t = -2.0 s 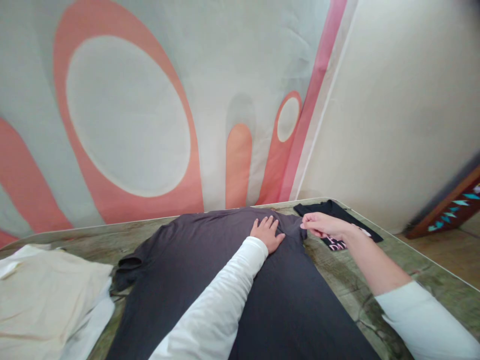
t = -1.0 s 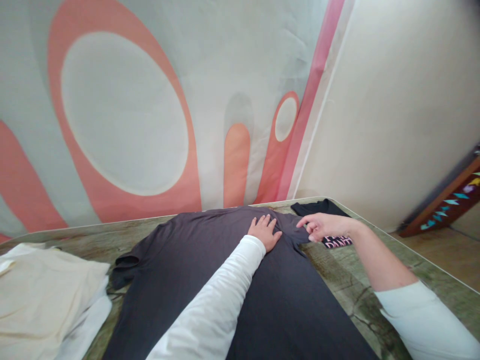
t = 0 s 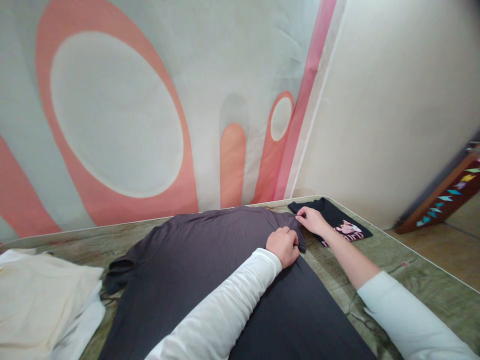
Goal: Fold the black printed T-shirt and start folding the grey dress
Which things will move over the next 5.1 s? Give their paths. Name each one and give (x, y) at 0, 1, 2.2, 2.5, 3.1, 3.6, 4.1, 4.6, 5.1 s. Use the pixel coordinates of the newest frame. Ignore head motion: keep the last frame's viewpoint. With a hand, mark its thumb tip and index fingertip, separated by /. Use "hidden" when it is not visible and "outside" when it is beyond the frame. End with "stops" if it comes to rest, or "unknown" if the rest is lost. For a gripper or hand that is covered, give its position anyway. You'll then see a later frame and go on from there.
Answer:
left hand: (297, 247)/(297, 244) (296, 246)/(295, 243) (285, 234)/(287, 232) (289, 238)/(287, 237) (280, 230)/(276, 224) (284, 235)/(273, 221) (284, 235)/(273, 221) (284, 234)/(270, 220) (279, 229)/(265, 217)
right hand: (298, 217)/(298, 217) (301, 220)/(305, 224) (301, 223)/(304, 226) (299, 235)/(297, 234) (301, 218)/(296, 218) (297, 220)/(293, 216) (298, 240)/(294, 235) (290, 228)/(287, 228) (258, 208)/(259, 209)

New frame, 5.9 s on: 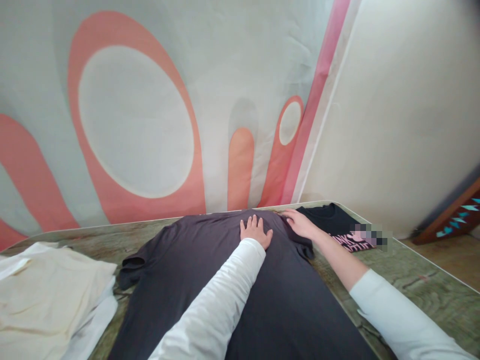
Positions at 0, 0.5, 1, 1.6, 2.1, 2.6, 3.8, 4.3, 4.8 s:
right hand: (288, 218)/(282, 214) (298, 220)/(301, 222) (303, 216)/(302, 215) (299, 234)/(299, 223) (283, 222)/(273, 215) (298, 229)/(293, 219) (322, 241)/(314, 238) (315, 253)/(310, 249) (320, 249)/(311, 246)

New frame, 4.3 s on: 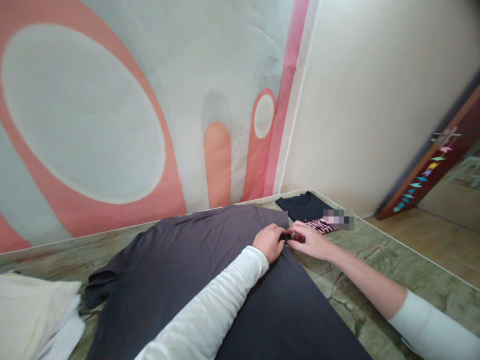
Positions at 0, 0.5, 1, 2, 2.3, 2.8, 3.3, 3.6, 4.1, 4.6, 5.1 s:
dark grey short-sleeved dress: (215, 278) (216, 279) (218, 283) (224, 286) (228, 284) (220, 287) (223, 281) stops
left hand: (285, 241)/(287, 234) (288, 252)/(272, 227) (288, 253)/(274, 226) (172, 267)/(161, 251) (146, 272)/(141, 259) (106, 273)/(106, 271) (104, 258)/(99, 258) (100, 261)/(101, 255) (109, 266)/(110, 264) (99, 267)/(104, 266) (153, 269)/(155, 256)
right hand: (292, 241)/(288, 237) (296, 237)/(289, 235) (292, 237)/(287, 237) (288, 255)/(278, 236) (287, 249)/(278, 235) (179, 220)/(177, 220) (178, 223)/(179, 223) (178, 216)/(178, 216) (172, 223)/(172, 224) (173, 224)/(174, 227) (172, 226)/(171, 228)

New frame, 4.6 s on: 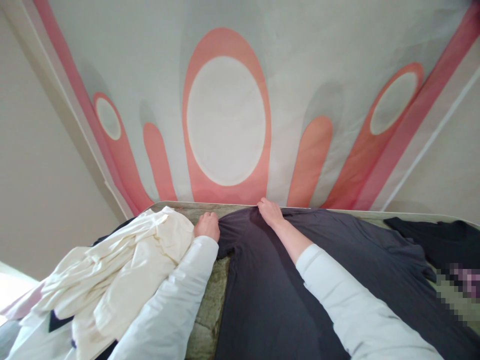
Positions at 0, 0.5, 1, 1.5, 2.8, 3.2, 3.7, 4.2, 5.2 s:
dark grey short-sleeved dress: (307, 277) (306, 277) (306, 277) (305, 276) (305, 281) (305, 281) (305, 281) (305, 281) (317, 320)
left hand: (216, 221)/(217, 222) (251, 237)/(250, 228) (268, 251)/(260, 233) unknown
right hand: (261, 206)/(259, 209) (259, 208)/(256, 209) (282, 207)/(284, 209) (281, 203)/(280, 205) (296, 223)/(297, 212) (299, 223)/(301, 211) (318, 217)/(326, 209) (316, 218)/(323, 209) (337, 274)/(331, 248)

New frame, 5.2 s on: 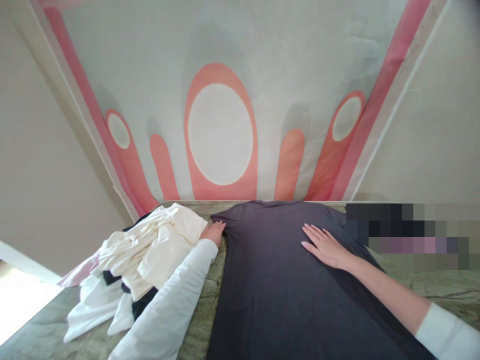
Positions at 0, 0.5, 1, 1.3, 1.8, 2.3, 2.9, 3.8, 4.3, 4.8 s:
dark grey short-sleeved dress: (289, 274) (291, 278) (287, 276) (286, 277) (286, 276) (286, 276) (286, 276) (294, 258) (294, 256) (288, 255)
left hand: (217, 237)/(227, 225) (223, 234)/(227, 230) (220, 229)/(225, 228) (222, 232)/(228, 226) (238, 242)/(238, 228) (253, 256)/(250, 237) (282, 246)/(284, 233) (381, 228)/(363, 214) (360, 212)/(356, 210) (311, 186)/(315, 190)
right hand: (303, 244)/(302, 228) (272, 272)/(264, 250) (221, 282)/(221, 255) (222, 282)/(222, 254) (296, 266)/(292, 243) (352, 280)/(347, 253) (395, 272)/(394, 254) (423, 333)/(440, 343) outside (381, 349)/(368, 333)

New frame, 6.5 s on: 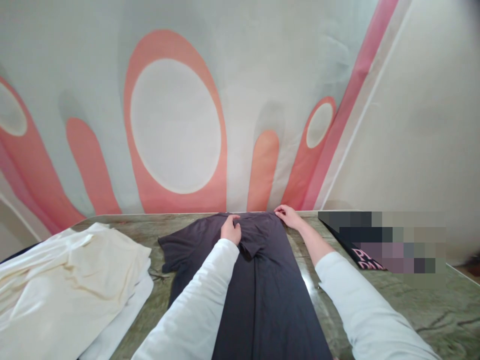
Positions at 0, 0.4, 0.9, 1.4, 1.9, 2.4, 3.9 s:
dark grey short-sleeved dress: (244, 284) (246, 285) (245, 285) (244, 285) (244, 292) (245, 295) (245, 301)
left hand: (237, 224)/(239, 217) (234, 223)/(236, 217) (272, 242)/(270, 231) unknown
right hand: (276, 212)/(275, 212) (277, 210)/(276, 211) (277, 211)/(280, 214) (280, 209)/(280, 209) (274, 220)/(271, 216) (264, 252)/(261, 241) (255, 354)/(250, 352)

